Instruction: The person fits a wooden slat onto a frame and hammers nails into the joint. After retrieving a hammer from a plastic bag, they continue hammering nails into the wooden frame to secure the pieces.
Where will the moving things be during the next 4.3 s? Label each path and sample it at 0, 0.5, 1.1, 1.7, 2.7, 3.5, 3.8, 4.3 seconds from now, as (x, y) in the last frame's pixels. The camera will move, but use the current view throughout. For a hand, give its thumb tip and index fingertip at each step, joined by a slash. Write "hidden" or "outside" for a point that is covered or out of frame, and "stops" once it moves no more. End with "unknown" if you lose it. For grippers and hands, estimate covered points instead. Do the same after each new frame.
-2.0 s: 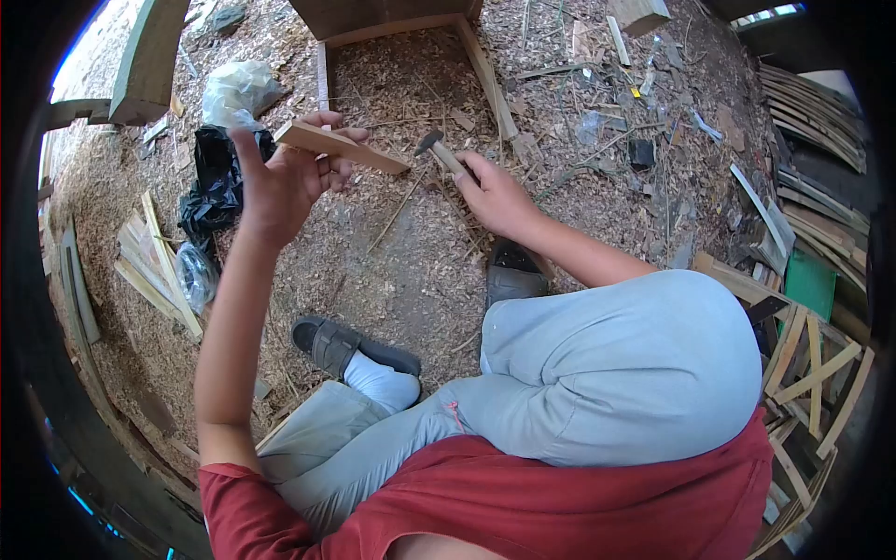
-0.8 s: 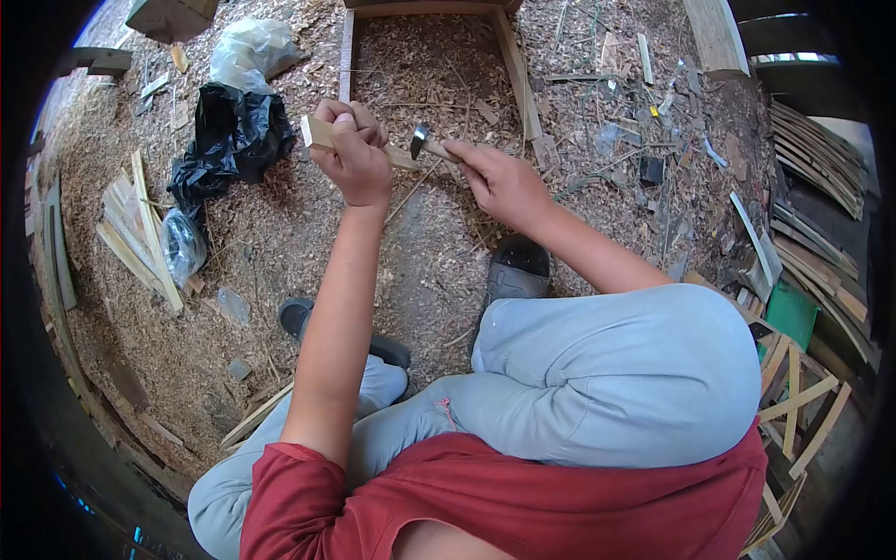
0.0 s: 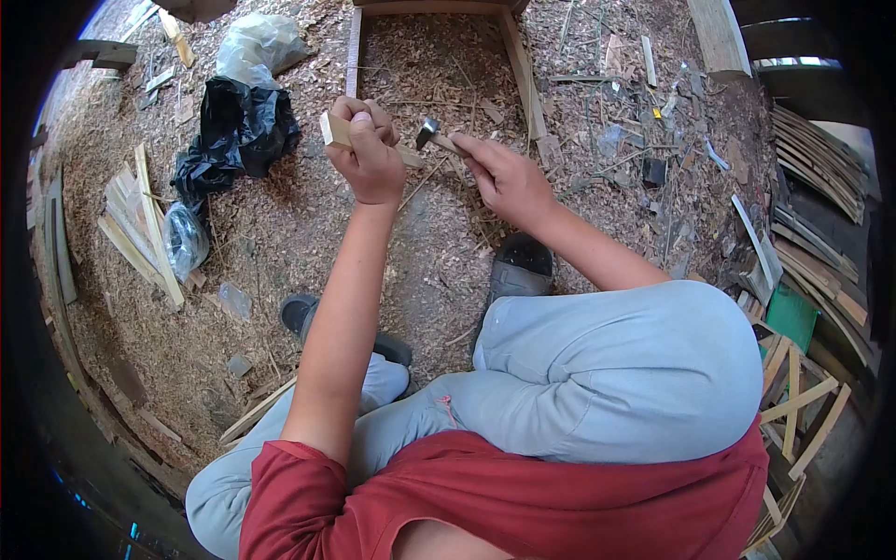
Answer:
wooden-handled hammer: (447, 143) (448, 149) (605, 140) (823, 186) (780, 156) (766, 151) stops
pale wooden slat: (371, 143) (370, 147) (461, 131) (714, 121) outside outside outside outside
left hand: (364, 113)/(369, 122) (362, 114)/(366, 126) (337, 107)/(359, 113) (781, 154)/(729, 98) outside/(699, 25) (726, 30)/(683, 59) (736, 40)/(698, 76) (725, 35)/(698, 71)
right hand: (471, 166)/(457, 139) (471, 169)/(459, 143) (595, 143)/(579, 148) (815, 178)/(793, 177) (783, 79)/(769, 85) (777, 83)/(749, 75) (774, 75)/(752, 71) (775, 74)/(745, 67)

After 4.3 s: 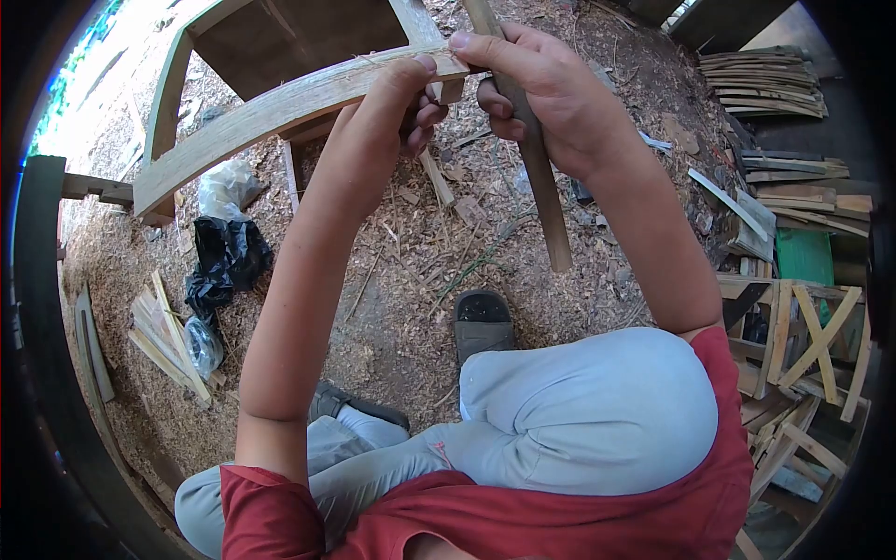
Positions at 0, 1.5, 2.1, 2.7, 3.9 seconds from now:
wooden-handled hammer: (521, 109) (516, 106) (513, 104) (513, 92) (513, 101)
pale wooden slat: (298, 101) (315, 108) (310, 111) (307, 102) (317, 111)
left hand: (412, 60)/(443, 96) (422, 60)/(447, 96) (419, 69)/(449, 105) (419, 61)/(449, 113) (435, 66)/(491, 111)

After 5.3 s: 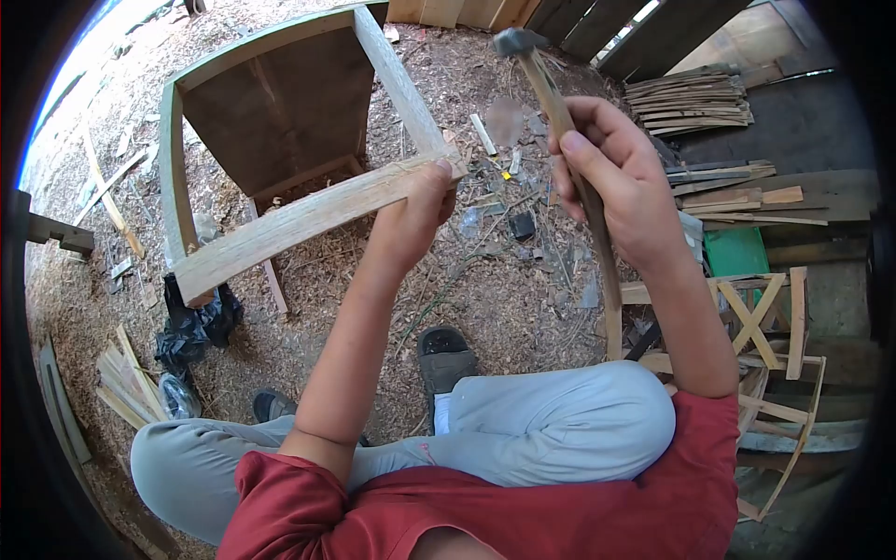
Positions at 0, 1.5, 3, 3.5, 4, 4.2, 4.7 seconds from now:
wooden-handled hammer: (573, 157) (559, 154) (540, 150) (518, 171) (596, 127) (662, 106) (573, 120)
pale wooden slat: (321, 211) (303, 191) (310, 190) (307, 188) (307, 181) (307, 179) (316, 180)
left hand: (441, 165)/(447, 196) (422, 135)/(438, 179) (428, 134)/(443, 178) (429, 132)/(445, 175) stops
right hand: (566, 133)/(548, 117) (554, 193)/(529, 122) (567, 184)/(545, 109) (541, 201)/(507, 138) (591, 175)/(578, 103) (602, 159)/(610, 73) (581, 162)/(563, 94)

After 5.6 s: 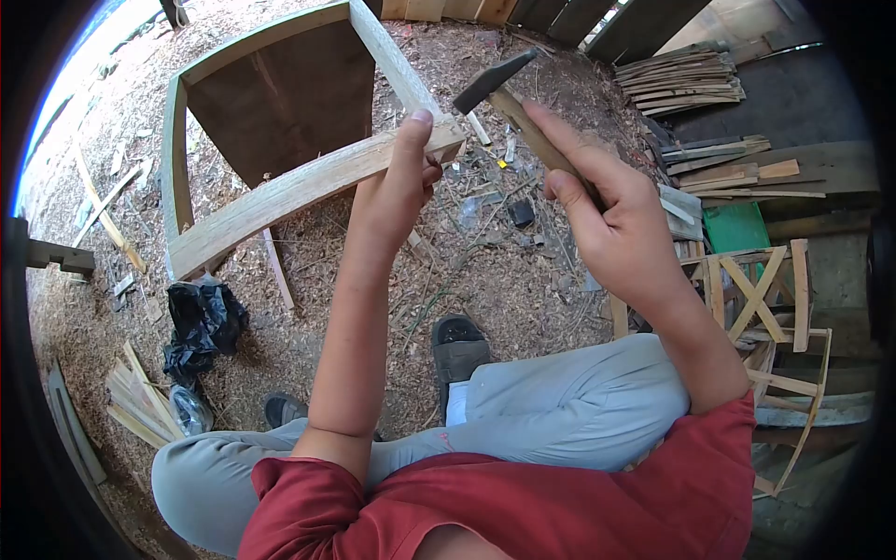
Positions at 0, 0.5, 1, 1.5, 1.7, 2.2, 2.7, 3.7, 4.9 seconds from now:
wooden-handled hammer: (543, 146) (539, 161) (540, 170) (539, 173) (657, 110) (532, 164) (695, 104) (533, 162) (535, 171)
pale wooden slat: (314, 181) (320, 186) (318, 184) (316, 183) (313, 181) (319, 189) (322, 187) (317, 190) (331, 202)
left hand: (425, 115)/(443, 154) (425, 132)/(446, 167) (433, 132)/(442, 170) (429, 126)/(453, 157) (426, 126)/(451, 154) (433, 125)/(450, 153) (436, 127)/(455, 151) (432, 129)/(452, 159) (445, 137)/(460, 165)
right hand: (559, 176)/(539, 108) (558, 190)/(534, 124) (563, 197)/(536, 134) (604, 166)/(596, 90) (611, 150)/(611, 64) (570, 180)/(541, 108) (649, 132)/(668, 52) (561, 192)/(525, 128) (554, 197)/(519, 140)

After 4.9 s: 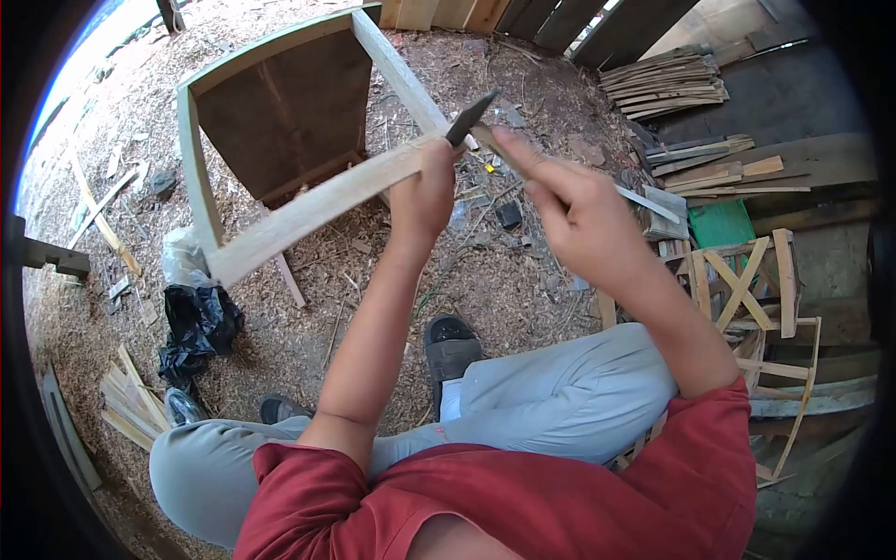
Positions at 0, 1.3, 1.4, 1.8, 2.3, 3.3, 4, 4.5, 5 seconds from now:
wooden-handled hammer: (518, 165) (648, 112) (532, 157) (591, 120) (555, 142) (525, 169) (508, 109) (227, 360) (235, 333)
pale wooden slat: (330, 199) (340, 191) (342, 195) (347, 193) (352, 196) (360, 181) (354, 188) stops
left hand: (437, 138)/(450, 164) (447, 140)/(465, 157) (447, 138)/(465, 157) (448, 134)/(464, 154) (454, 135)/(470, 156) (486, 217)/(462, 198) (224, 329)/(211, 306) (155, 339)/(155, 335) (195, 348)/(185, 339)
right hand: (536, 188)/(503, 138) (601, 138)/(600, 76) (582, 157)/(566, 101) (555, 178)/(536, 126) (564, 164)/(546, 105) (491, 135)/(489, 159) (466, 106)/(470, 99) (249, 376)/(238, 355) (241, 344)/(242, 331)

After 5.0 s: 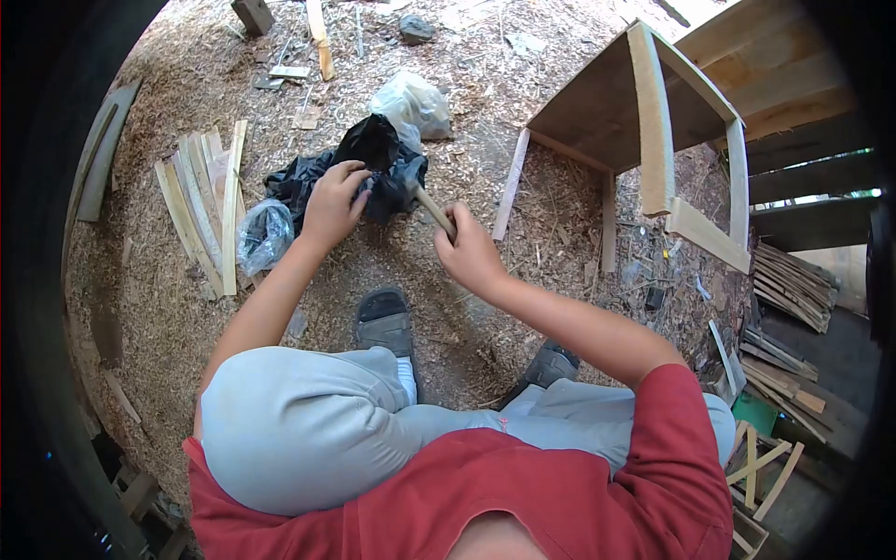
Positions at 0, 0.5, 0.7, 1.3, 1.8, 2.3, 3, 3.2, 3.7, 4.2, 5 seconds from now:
wooden-handled hammer: (440, 217) (404, 164) (408, 165) (409, 168) (409, 171) (427, 174) (525, 162) (717, 183) (729, 203) (731, 208) (725, 216)
left hand: (367, 191)/(366, 175) (376, 182)/(375, 169) (378, 177)/(376, 168) (371, 178)/(366, 173) (367, 179)/(362, 176) (393, 177)/(386, 173) (383, 67)/(403, 60) outside (653, 173)/(647, 197) (661, 171)/(649, 202) (645, 175)/(650, 209)
right hand: (439, 231)/(447, 221) (398, 179)/(403, 166) (399, 181)/(404, 165) (403, 182)/(406, 167) (401, 184)/(408, 170) (406, 167)/(406, 174) (487, 135)/(475, 150) (700, 157)/(673, 177) (701, 249)/(725, 226) (697, 246)/(718, 221) (699, 235)/(721, 229)

